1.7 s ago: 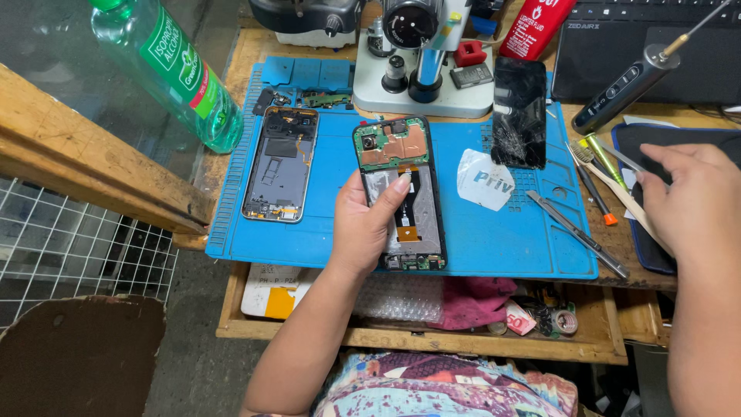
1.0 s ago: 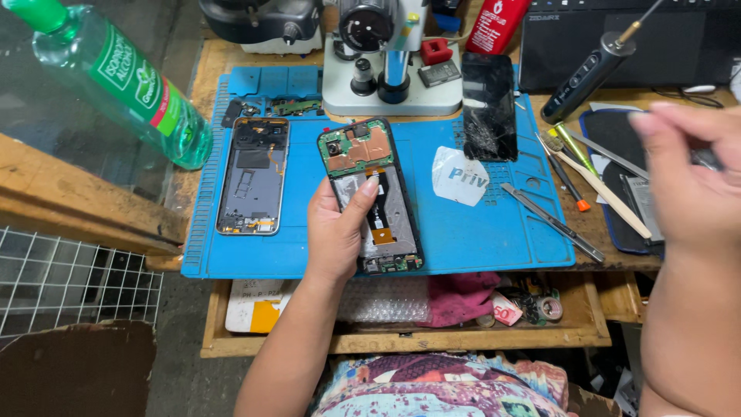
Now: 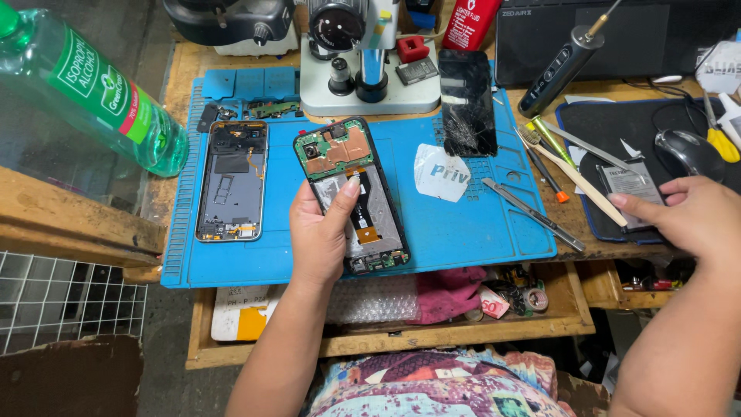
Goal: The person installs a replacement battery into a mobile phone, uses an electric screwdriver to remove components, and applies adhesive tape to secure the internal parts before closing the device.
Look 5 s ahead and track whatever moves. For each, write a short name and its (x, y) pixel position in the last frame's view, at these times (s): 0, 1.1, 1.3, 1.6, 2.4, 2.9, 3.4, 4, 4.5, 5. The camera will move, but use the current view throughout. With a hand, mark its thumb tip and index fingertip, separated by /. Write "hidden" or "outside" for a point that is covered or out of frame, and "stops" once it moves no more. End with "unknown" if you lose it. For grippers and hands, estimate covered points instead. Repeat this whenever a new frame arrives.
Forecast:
open phone chassis with green circuit board: (351, 196) (351, 199) (350, 200) (352, 200) (354, 198) (352, 196) (334, 203) (335, 197) (347, 195) (353, 183)
flat Tecno phone battery: (632, 195) (577, 246) (547, 265) (530, 281) (524, 286) (540, 269) (614, 269) (604, 270) (592, 275) (582, 273)
left hand: (352, 184)/(349, 163) (354, 189)/(348, 166) (352, 189)/(349, 167) (354, 190)/(350, 169) (356, 186)/(351, 168) (353, 187)/(348, 169) (345, 190)/(345, 172) (352, 190)/(325, 169) (354, 187)/(317, 155) (354, 188)/(328, 170)
right hand: (616, 207)/(672, 198) (570, 275)/(589, 274) (550, 294)/(562, 289) (543, 298)/(540, 306) (538, 305)/(536, 313) (540, 295)/(539, 291) (612, 293)/(639, 264) (605, 300)/(630, 267) (594, 275)/(620, 269) (588, 288)/(610, 271)

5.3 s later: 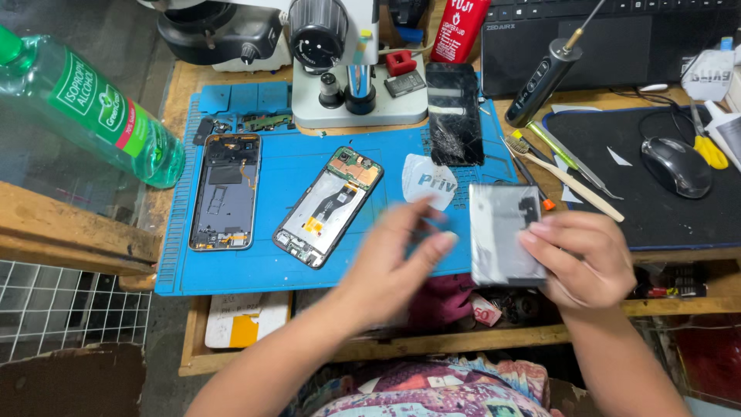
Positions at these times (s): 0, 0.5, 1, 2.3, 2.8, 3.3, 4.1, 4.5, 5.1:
flat Tecno phone battery: (507, 235) (434, 207) (442, 205) (443, 211) (442, 211) (446, 213) (451, 219) (452, 222) (459, 225)
black electric screwdriver with long metal bit: (544, 83) (539, 84) (631, 35) (551, 306) (543, 324) (543, 321) (559, 309) (565, 316) (548, 340)
left hand: (442, 243)/(429, 204) (434, 211)/(447, 188) (443, 224)/(449, 194) (421, 205)/(448, 212) (420, 204)/(446, 209) (426, 207)/(451, 209) (432, 212)/(454, 216) (435, 216)/(456, 223) (445, 222)/(457, 235)
right hand: (522, 239)/(523, 233) (525, 91)/(619, 13) (627, 33)/outside (540, 317)/(541, 259) (530, 338)/(517, 279) (526, 335)/(515, 280) (547, 318)/(544, 264) (553, 333)/(550, 275) (541, 342)/(536, 286)

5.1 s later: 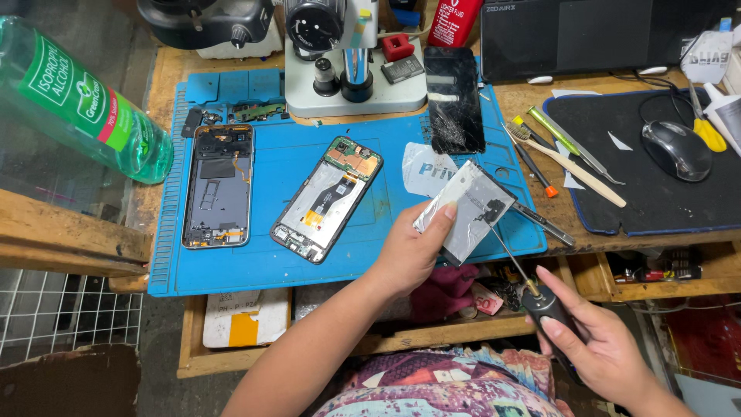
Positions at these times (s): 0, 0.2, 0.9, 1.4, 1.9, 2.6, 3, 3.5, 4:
flat Tecno phone battery: (467, 212) (465, 209) (475, 224) (455, 211) (450, 230) (457, 231) stops
black electric screwdriver with long metal bit: (553, 326) (539, 328) (580, 295) (618, 286) (552, 309) (546, 321) (543, 345) (541, 356) (548, 348)
left hand: (452, 209)/(464, 222) (448, 206)/(465, 216) (465, 222)/(480, 226) (444, 204)/(436, 184) (448, 217)/(438, 206) (469, 247)/(481, 239) (483, 261)/(487, 260) (477, 252)/(480, 261) (427, 268)/(411, 285)
right hand: (547, 327)/(541, 272) (536, 322)/(531, 270) (600, 273)/(604, 217) (636, 275)/(645, 220) (547, 302)/(548, 250) (528, 337)/(530, 286) (541, 360)/(523, 311) (550, 363)/(519, 317) (551, 347)/(532, 300)

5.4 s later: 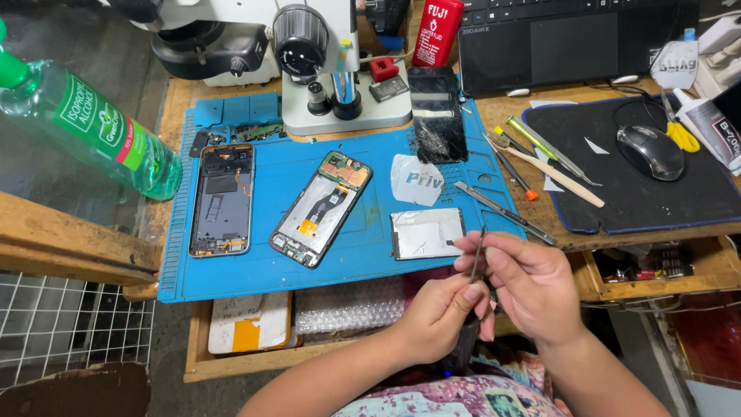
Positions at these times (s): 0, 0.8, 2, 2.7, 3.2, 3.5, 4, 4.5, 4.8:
flat Tecno phone battery: (427, 233) (427, 233) (427, 233) (431, 228) (415, 222) stops
black electric screwdriver with long metal bit: (465, 330) (465, 337) (475, 331) (521, 329) (519, 303) (505, 306) (516, 299) (515, 300) (507, 304)
left hand: (477, 286)/(478, 314) (477, 294)/(475, 320) (493, 285)/(505, 311) (430, 270)/(415, 195) (422, 254)/(402, 196) (425, 252)/(399, 195) (424, 255)/(410, 188) stops
right hand: (502, 258)/(485, 243) (491, 252)/(476, 249) (528, 357)/(531, 300) (523, 310)/(503, 272) (509, 308)/(512, 258) (494, 314)/(485, 272) (502, 307)/(494, 268) (502, 307)/(495, 267) (495, 311)/(486, 269)

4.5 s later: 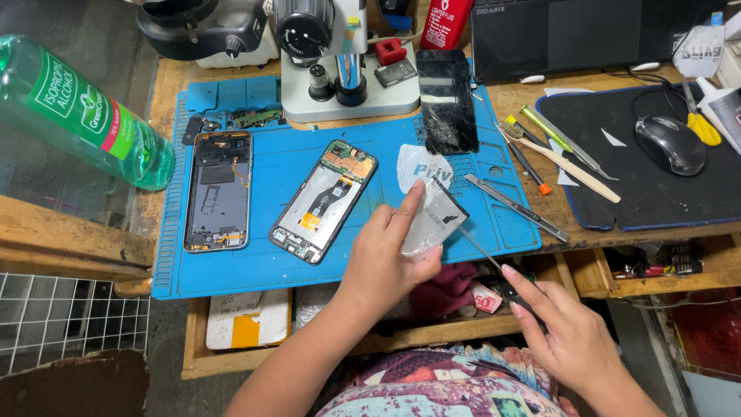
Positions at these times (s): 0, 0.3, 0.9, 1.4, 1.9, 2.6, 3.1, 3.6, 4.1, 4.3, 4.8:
black electric screwdriver with long metal bit: (529, 301) (520, 305) (530, 295) (585, 295) (653, 197) (480, 331) (481, 340) stops
left hand: (435, 254)/(420, 183) (436, 254)/(421, 181) (436, 256)/(420, 182) (437, 251)/(422, 181) (450, 255)/(434, 187) (490, 285)/(496, 297) (493, 293)/(505, 311) (498, 296)/(501, 320) (511, 310)/(507, 333) (502, 300)/(501, 324) (512, 306)/(526, 302)
right hand: (515, 308)/(509, 266) (507, 311)/(500, 269) (515, 303)/(508, 262) (581, 284)/(599, 232) (664, 177)/(681, 135) (467, 358)/(479, 285) (535, 262)/(523, 253) (534, 256)/(521, 253) (576, 243)/(563, 236) (736, 261)/(695, 269) (607, 353)/(604, 317)

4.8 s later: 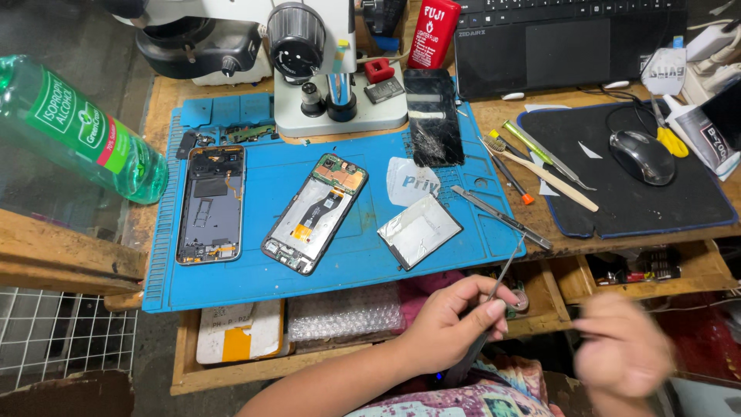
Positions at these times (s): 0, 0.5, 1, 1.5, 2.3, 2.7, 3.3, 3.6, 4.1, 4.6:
open phone chassis with green circuit board: (315, 214) (315, 214) (315, 214) (315, 214) (323, 211) (324, 210) (322, 206) (327, 185) (375, 202) (382, 210)
flat Tecno phone battery: (419, 232) (419, 232) (419, 229) (423, 227) (424, 171) (451, 168) (441, 189) (444, 201) (405, 231) (400, 243)
black electric screwdriver with long metal bit: (469, 345) (580, 198) (604, 86) (600, 88) (592, 91) stops
left hand: (497, 307)/(511, 303) (461, 288)/(430, 213) (421, 268)/(395, 207) (422, 259)/(401, 197) (332, 207)/(286, 186) (338, 240)/(277, 196) (337, 222)/(300, 196) (324, 179)/(327, 170) (336, 210)/(367, 193) (341, 212)/(374, 199)
right hand: (588, 350)/(583, 316) (555, 215)/(574, 183) (578, 98)/(614, 70) (599, 100)/(622, 75) (454, 172)/(428, 170) (470, 187)/(452, 171) (454, 212)/(447, 177) (452, 219)/(449, 177) (411, 247)/(413, 224) (405, 258)/(405, 235)

